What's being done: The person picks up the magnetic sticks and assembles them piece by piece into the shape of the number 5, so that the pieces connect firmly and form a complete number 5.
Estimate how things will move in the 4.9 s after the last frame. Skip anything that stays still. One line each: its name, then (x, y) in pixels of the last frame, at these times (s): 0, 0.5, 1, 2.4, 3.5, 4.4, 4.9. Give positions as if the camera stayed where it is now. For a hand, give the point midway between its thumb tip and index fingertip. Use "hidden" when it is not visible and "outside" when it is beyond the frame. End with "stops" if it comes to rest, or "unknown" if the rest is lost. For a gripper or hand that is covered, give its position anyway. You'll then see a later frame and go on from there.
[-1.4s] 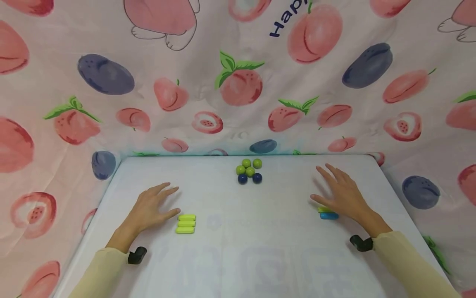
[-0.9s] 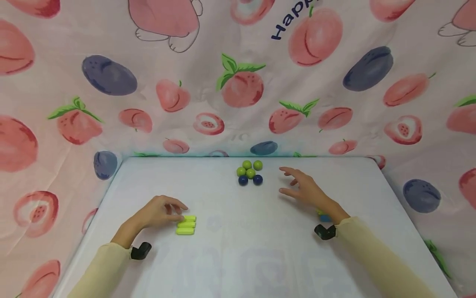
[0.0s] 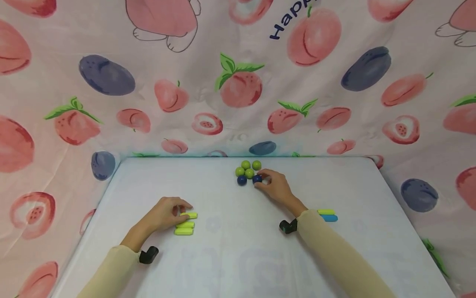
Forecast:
yellow-green magnetic stick: (189, 216) (189, 214) (198, 202) (246, 195) (259, 197) stops
dark blue magnetic ball: (257, 180) (261, 182) (266, 187) (273, 196) stops
left hand: (192, 213) (193, 214) (201, 205) (250, 196) (262, 197) (247, 178) (245, 179)
right hand: (257, 179) (262, 182) (267, 188) (274, 197) stops

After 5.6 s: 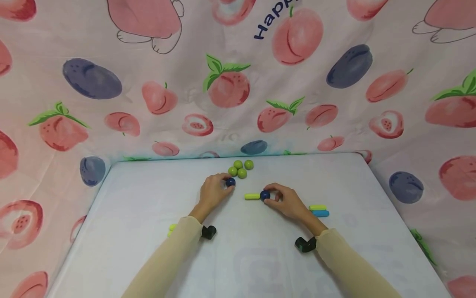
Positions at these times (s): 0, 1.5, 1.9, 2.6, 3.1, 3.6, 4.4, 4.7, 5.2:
yellow-green magnetic stick: (252, 196) (251, 194) (251, 192) (249, 187) stops
yellow-green magnetic stick: (173, 227) (173, 227) (173, 227) (173, 227) (173, 227) (173, 227) (179, 224) (180, 223) (185, 220)
dark blue magnetic ball: (265, 195) (264, 194) (263, 192) (261, 186) stops
dark blue magnetic ball: (231, 182) (239, 193) (238, 191) (236, 186) stops
left hand: (234, 181) (241, 193) (241, 191) (239, 186) (226, 190) (196, 209) (184, 223) (187, 224) (190, 222)
right hand: (265, 195) (264, 193) (264, 191) (262, 186) stops

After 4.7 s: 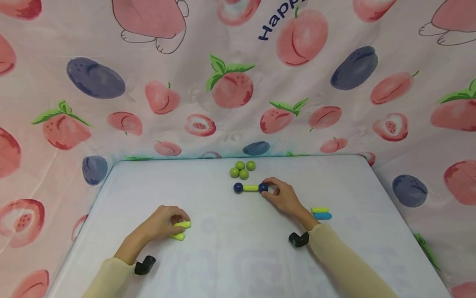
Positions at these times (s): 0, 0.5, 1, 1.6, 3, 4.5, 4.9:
yellow-green magnetic stick: (182, 224) (187, 222) (198, 216) (220, 206) (237, 201) stops
left hand: (188, 225) (191, 222) (203, 212) (224, 204) (241, 198) (242, 199) (238, 191)

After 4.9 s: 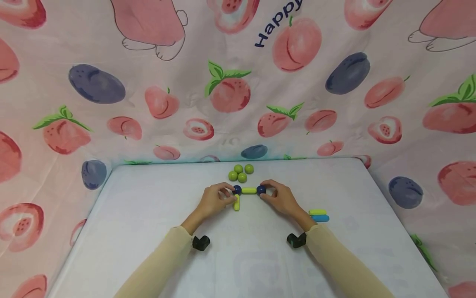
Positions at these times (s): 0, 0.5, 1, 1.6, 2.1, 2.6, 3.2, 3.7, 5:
green magnetic ball: (233, 175) (233, 175) (233, 175) (233, 176) (233, 175) (230, 177) (225, 180) (225, 192) (232, 215)
left hand: (237, 194) (233, 180) (234, 174) (235, 175) (235, 175) (232, 176) (228, 180) (228, 192) (234, 214)

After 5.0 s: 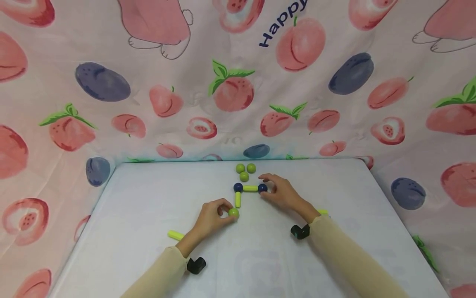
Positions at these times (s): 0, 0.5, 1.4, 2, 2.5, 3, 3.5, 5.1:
right hand: (260, 186) (242, 190) (239, 201) (238, 200) (239, 202) (240, 201) (268, 196) (314, 213)

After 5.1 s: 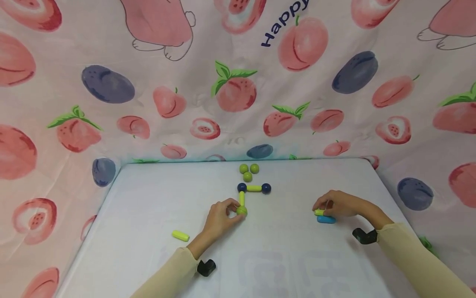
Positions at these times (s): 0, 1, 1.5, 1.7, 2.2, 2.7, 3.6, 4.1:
yellow-green magnetic stick: (321, 213) (310, 196) (296, 195) (289, 195) (269, 202) (259, 207) (256, 212) (256, 212)
right hand: (318, 213) (308, 198) (294, 196) (287, 196) (268, 202) (258, 207) (255, 212) (256, 212)

